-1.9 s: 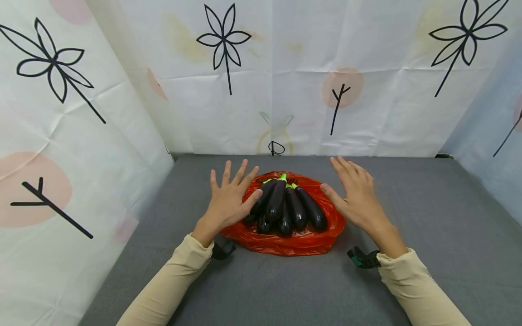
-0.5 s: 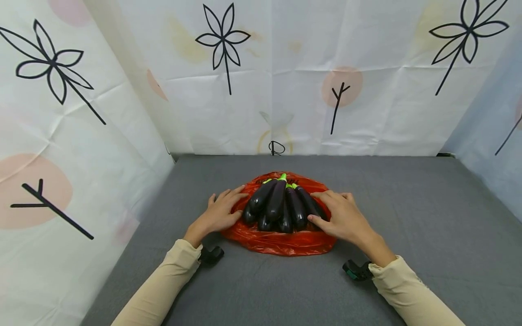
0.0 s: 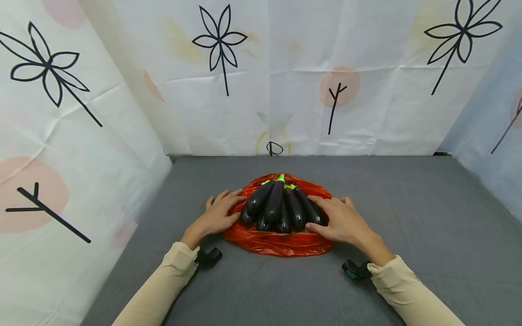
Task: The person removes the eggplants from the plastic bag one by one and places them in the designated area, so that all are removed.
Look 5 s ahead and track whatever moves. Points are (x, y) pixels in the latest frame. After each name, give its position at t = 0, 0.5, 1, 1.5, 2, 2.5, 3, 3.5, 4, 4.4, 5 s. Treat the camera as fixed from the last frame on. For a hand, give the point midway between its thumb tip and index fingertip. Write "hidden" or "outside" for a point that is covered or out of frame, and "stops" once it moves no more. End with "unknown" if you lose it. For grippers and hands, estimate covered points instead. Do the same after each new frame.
dark purple eggplant: (310, 206) (313, 203) (316, 197) (332, 175) (348, 177) stops
right hand: (307, 212) (313, 205) (318, 199) (335, 182) (350, 183) (351, 183) (350, 183) (347, 184) (347, 184) (347, 184) (340, 173)

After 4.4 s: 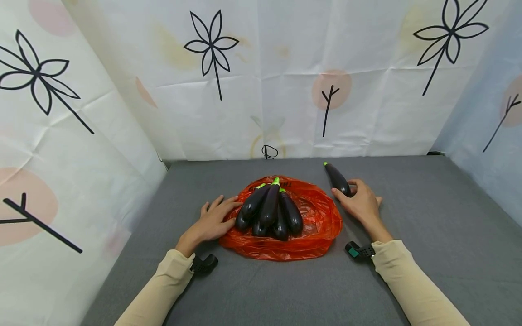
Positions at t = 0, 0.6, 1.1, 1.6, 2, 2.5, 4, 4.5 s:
dark purple eggplant: (292, 213) (292, 213) (292, 213) (292, 210) (296, 205) (306, 194) (352, 167) (358, 176)
right hand: (342, 185) (335, 175) (300, 200) (291, 212) (295, 207) (306, 196) (355, 170) (361, 179)

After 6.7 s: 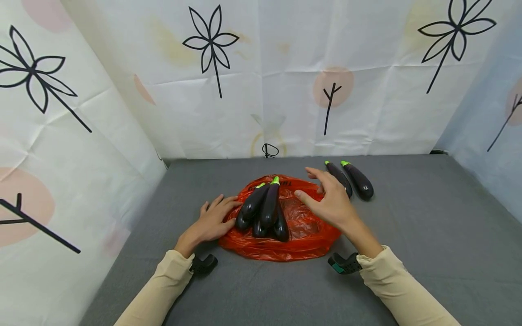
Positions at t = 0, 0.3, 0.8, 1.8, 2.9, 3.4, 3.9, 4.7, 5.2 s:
dark purple eggplant: (270, 204) (270, 204) (273, 198) (281, 192) (343, 162) (364, 160) (378, 163) (380, 175) (379, 177)
right hand: (300, 181) (274, 195) (265, 201) (282, 197) (345, 166) (368, 165) (382, 167) (386, 180) (383, 183)

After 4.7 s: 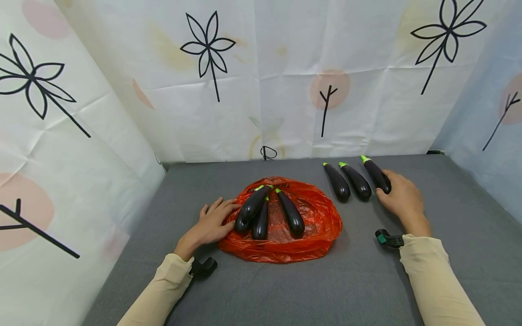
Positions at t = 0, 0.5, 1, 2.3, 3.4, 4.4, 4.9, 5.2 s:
dark purple eggplant: (292, 214) (292, 214) (292, 214) (292, 214) (292, 214) (291, 208) (306, 191) (334, 171)
right hand: (383, 180) (380, 183) (379, 182) (383, 180) (301, 196) (292, 210) (309, 192) (340, 173)

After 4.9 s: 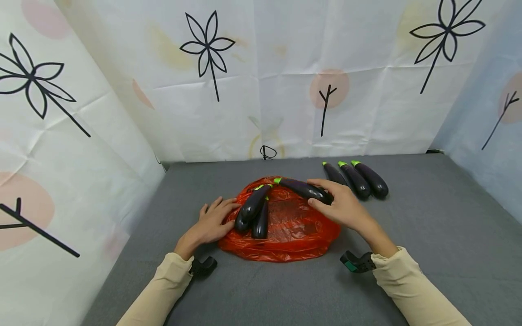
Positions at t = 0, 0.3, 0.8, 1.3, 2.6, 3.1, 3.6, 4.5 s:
dark purple eggplant: (306, 190) (334, 170) (380, 163) (392, 172) (388, 174) (391, 179) stops
dark purple eggplant: (253, 206) (253, 206) (253, 206) (253, 206) (253, 206) (253, 206) (253, 206) (278, 206)
right hand: (309, 191) (340, 172) (385, 165) (398, 174) (397, 170) (343, 165) (275, 191) (268, 213)

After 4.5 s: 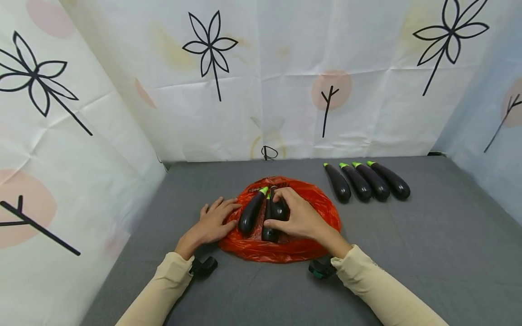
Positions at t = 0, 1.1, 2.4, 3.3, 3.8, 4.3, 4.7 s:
dark purple eggplant: (278, 206) (292, 206) (361, 169) (413, 172) (406, 174) stops
right hand: (269, 213) (290, 208) (367, 172) (424, 174) (417, 174) (417, 172) (419, 168)

